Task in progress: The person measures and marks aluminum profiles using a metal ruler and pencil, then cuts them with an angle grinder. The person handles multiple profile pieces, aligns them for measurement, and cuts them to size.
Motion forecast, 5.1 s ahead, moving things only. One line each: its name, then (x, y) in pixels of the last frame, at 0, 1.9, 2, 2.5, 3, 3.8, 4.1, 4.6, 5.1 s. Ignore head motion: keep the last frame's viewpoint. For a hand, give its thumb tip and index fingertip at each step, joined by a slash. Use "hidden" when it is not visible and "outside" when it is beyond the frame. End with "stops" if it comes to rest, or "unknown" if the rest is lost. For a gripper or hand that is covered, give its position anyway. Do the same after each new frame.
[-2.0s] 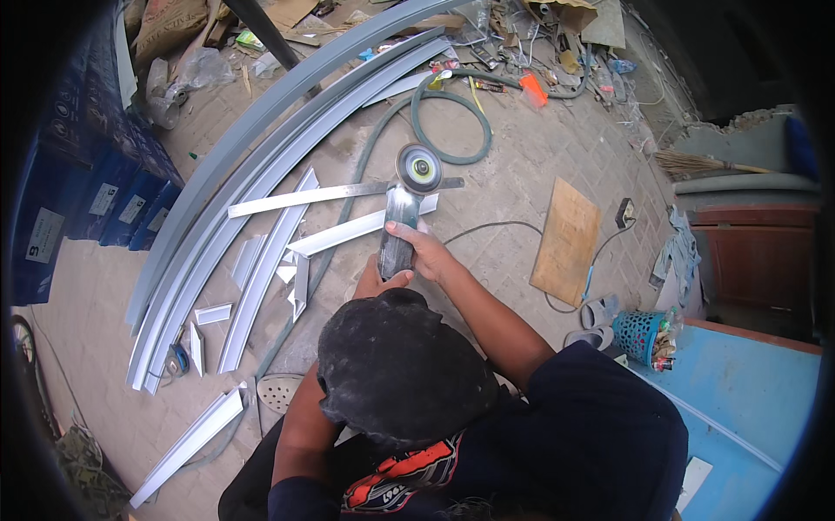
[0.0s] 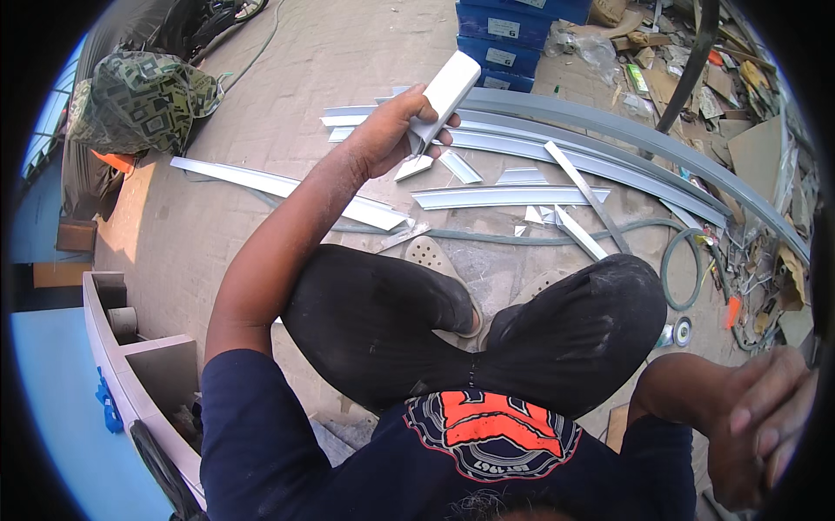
short white profile piece: (441, 96) (562, 160) (560, 159) (517, 135) (567, 135) (444, 117) (441, 150) (439, 134) (440, 129)
dark pencil: hidden (641, 172) (642, 171) (629, 128) (690, 155) hidden hidden hidden hidden
wooden board: (617, 425) (617, 425) (617, 425) (617, 425) (617, 425) (617, 425) (630, 406) stops
left hand: (436, 113)/(449, 96) (549, 110)/(566, 157) (547, 110)/(565, 153) (520, 90)/(529, 123) (576, 109)/(572, 126) (455, 127)/(439, 126) (443, 153)/(430, 154) (437, 135)/(425, 145) (437, 130)/(428, 141)

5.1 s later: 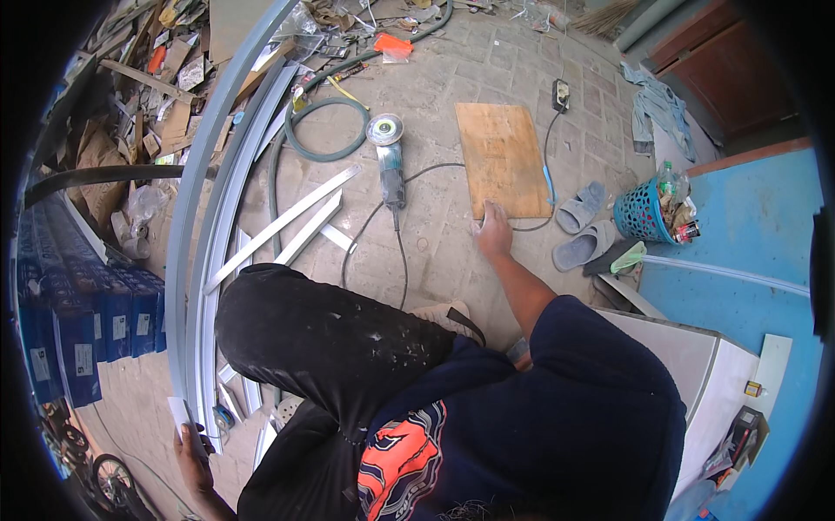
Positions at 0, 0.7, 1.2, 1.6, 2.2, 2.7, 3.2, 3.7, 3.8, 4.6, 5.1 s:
wooden board: (502, 160) (504, 161) (503, 162) (502, 161) (502, 161) (504, 158) (505, 151) (493, 186) (488, 196) (474, 198) (474, 198)
right hand: (474, 223)/(488, 200) (475, 221)/(487, 200) (473, 220)/(488, 199) (474, 220)/(486, 198) (488, 216)/(498, 216) (497, 206)/(496, 219) (502, 199)/(502, 201) (479, 246)/(477, 245) (472, 261)/(471, 258) (504, 166)/(506, 166) (508, 166)/(513, 169)

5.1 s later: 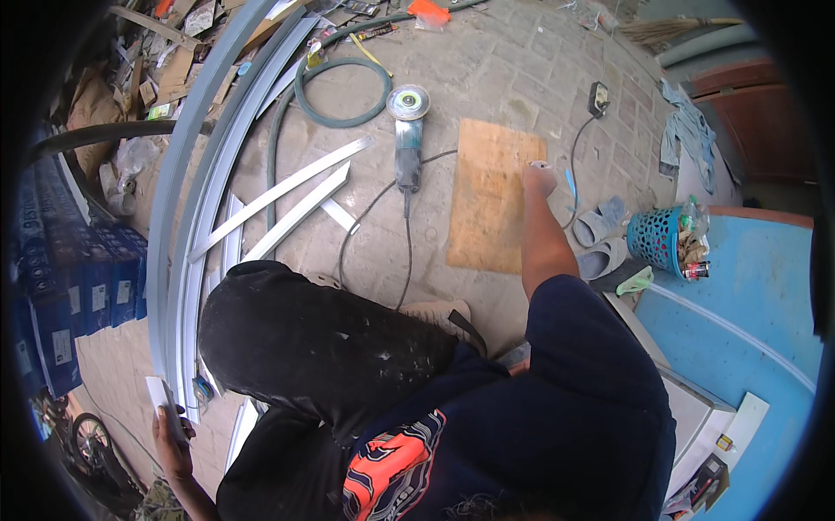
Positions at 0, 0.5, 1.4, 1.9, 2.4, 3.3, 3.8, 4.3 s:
short white profile piece: (163, 402) (180, 353) (172, 282) (156, 395) (136, 331) (150, 361) (160, 354) (183, 372)
dark pencil: (540, 165) (435, 160) (226, 170) (267, 170) (190, 223) (186, 275) (195, 281) (222, 279)
long metal ruler: (278, 191) (278, 191) (278, 191) (265, 199) (176, 249) (200, 294) (216, 290) (243, 288)
left hand: (156, 408)/(172, 404) (182, 376)/(188, 353) (183, 305)/(175, 272) (149, 397)/(157, 374) (118, 359)/(126, 328) (141, 387)/(135, 347) (149, 376)/(146, 349) (162, 391)/(168, 361)
right hand: (531, 161)/(535, 165) (449, 160)/(446, 150) (229, 181)/(229, 175) (278, 198)/(268, 181) (206, 249)/(192, 236) (208, 300)/(195, 285) (213, 307)/(200, 288) (239, 308)/(227, 287)

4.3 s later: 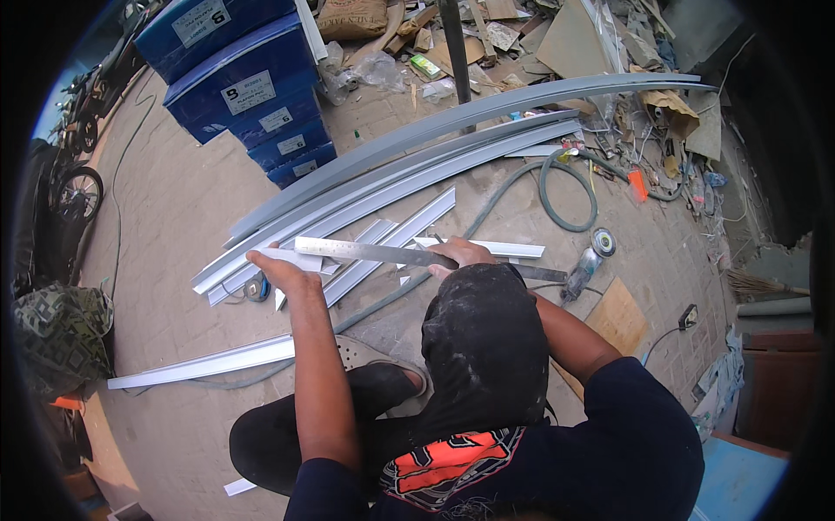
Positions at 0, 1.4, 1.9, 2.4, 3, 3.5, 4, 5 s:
short white profile piece: (292, 260) (494, 171) stops
dark pencil: (440, 240) hidden (492, 227) (465, 269) hidden hidden hidden hidden
long metal ruler: (433, 259) (450, 288) (450, 288) (456, 286) (489, 283) (485, 287) (412, 284) (443, 284)
short white profile piece: (374, 233) (383, 247) (384, 251) (359, 261) (346, 271) (374, 245) (434, 278) (420, 298)
left hand: (254, 251)/(279, 236) (370, 257)/(370, 245) (373, 269)/(368, 260) (351, 277)/(344, 269) (341, 291)/(334, 286) (376, 260)/(370, 255) (419, 298)/(414, 294) (398, 280)/(390, 277)
right hand: (434, 272)/(433, 248) (479, 178)/(495, 173) (490, 239)/(483, 225) (465, 287)/(463, 275) (449, 292)/(446, 285) (452, 291)/(456, 282) (454, 290)/(454, 284) (443, 288)/(443, 288)

